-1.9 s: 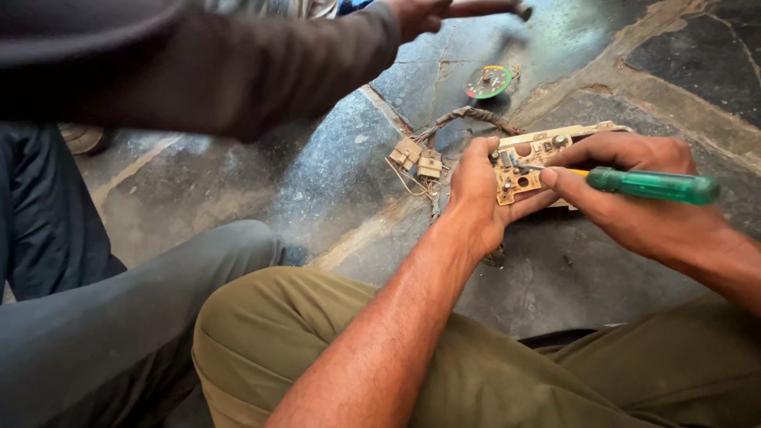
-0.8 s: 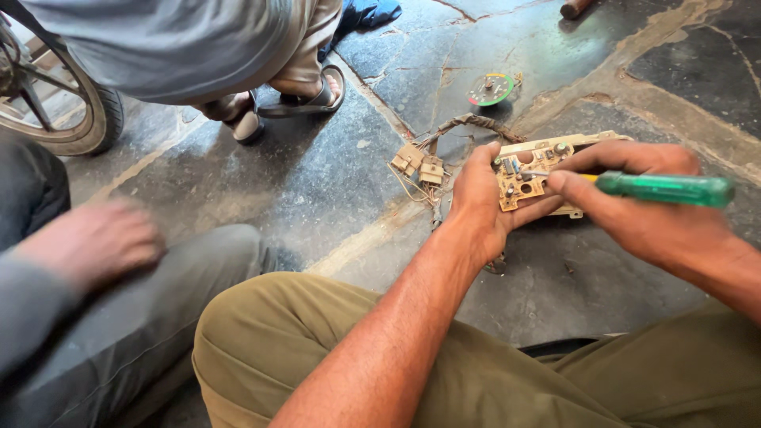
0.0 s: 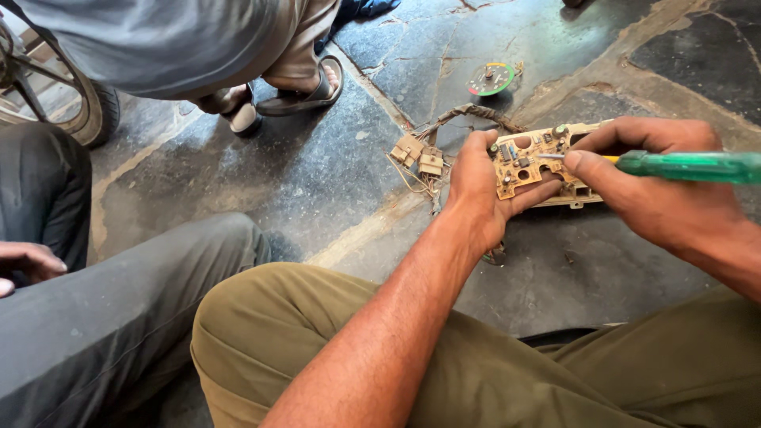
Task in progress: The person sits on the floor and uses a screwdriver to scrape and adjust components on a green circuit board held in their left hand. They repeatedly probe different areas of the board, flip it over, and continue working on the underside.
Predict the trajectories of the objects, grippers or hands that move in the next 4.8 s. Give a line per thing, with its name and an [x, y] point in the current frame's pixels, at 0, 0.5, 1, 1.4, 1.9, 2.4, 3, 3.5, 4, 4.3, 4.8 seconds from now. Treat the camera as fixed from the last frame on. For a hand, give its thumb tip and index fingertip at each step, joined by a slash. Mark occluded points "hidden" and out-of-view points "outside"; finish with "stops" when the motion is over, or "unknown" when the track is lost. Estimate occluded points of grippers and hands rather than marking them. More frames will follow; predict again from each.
green and tan circuit board: [530, 160] [527, 162] [563, 123] [572, 121] [543, 136] [549, 140] [529, 145] [554, 170] [523, 144] [519, 145] [522, 153]
green-handled screwdriver: [644, 164] [641, 170] [685, 136] [701, 130] [696, 125] [660, 120] [591, 171] [678, 45] [668, 73] [638, 90] [615, 116]
left hand: [495, 135]/[533, 139] [493, 131]/[528, 139] [601, 164]/[540, 69] [619, 172]/[550, 116] [485, 100]/[523, 125] [497, 101]/[522, 126] [519, 115]/[526, 124] [540, 160]/[559, 147] [517, 131]/[525, 127] [535, 147]/[524, 137] [535, 160]/[519, 153]
right hand: [573, 156]/[578, 151] [571, 154]/[572, 139] [615, 109]/[582, 123] [624, 106]/[585, 120] [643, 91]/[615, 124] [608, 117]/[600, 131] [581, 165]/[584, 129] [674, 69]/[664, 82] [695, 77]/[693, 65] [652, 97]/[649, 86] [614, 119]/[667, 60]

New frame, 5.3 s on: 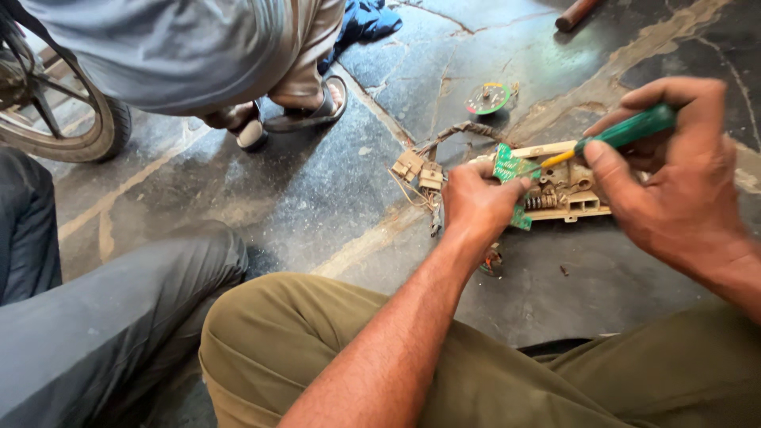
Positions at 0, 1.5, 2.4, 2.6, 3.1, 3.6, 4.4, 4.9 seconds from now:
green and tan circuit board: [517, 176] [497, 188] [493, 188] [491, 185] [489, 183] [487, 185] [499, 185] [504, 187]
green-handled screwdriver: [594, 143] [579, 183] [579, 187] [572, 186] [571, 190] [572, 199] [576, 225] [575, 232]
left hand: [527, 184]/[513, 178] [506, 199]/[495, 190] [499, 199]/[488, 190] [497, 195]/[485, 183] [496, 194]/[484, 181] [494, 199]/[485, 189] [501, 200]/[488, 178] [508, 205]/[497, 182]
right hand: [599, 147]/[648, 104] [587, 171]/[594, 167] [580, 194]/[581, 175] [591, 189]/[594, 178] [578, 198]/[587, 181] [574, 214]/[572, 184] [575, 214]/[553, 206] [568, 221]/[541, 209]

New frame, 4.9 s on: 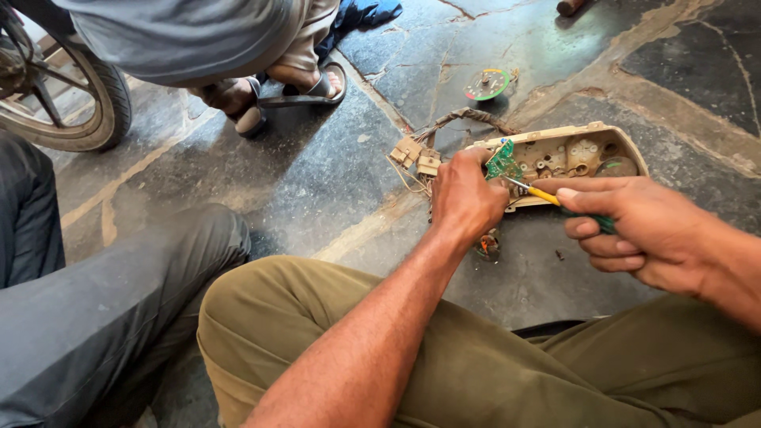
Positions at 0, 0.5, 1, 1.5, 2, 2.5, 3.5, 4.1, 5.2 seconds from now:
green and tan circuit board: [502, 164] [501, 162] [500, 159] [503, 161] [498, 161] [500, 156] [488, 154] [491, 160] [493, 162]
green-handled screwdriver: [573, 208] [552, 199] [567, 200] [567, 203] [548, 197] [569, 194] [569, 156] stops
left hand: [506, 182]/[495, 159] [503, 176]/[495, 161] [503, 174]/[493, 157] [504, 178]/[496, 157] [500, 176]/[494, 159] [505, 168]/[494, 150] [494, 164]/[485, 158] [497, 170]/[489, 161] [501, 172]/[490, 167]
right hand: [566, 196]/[539, 186] [554, 203]/[531, 184] [563, 191]/[534, 178] [562, 194]/[535, 181] [547, 201]/[524, 180] [554, 206]/[543, 178] [570, 161]/[587, 118] [564, 160]/[583, 119] [580, 155]/[594, 125]

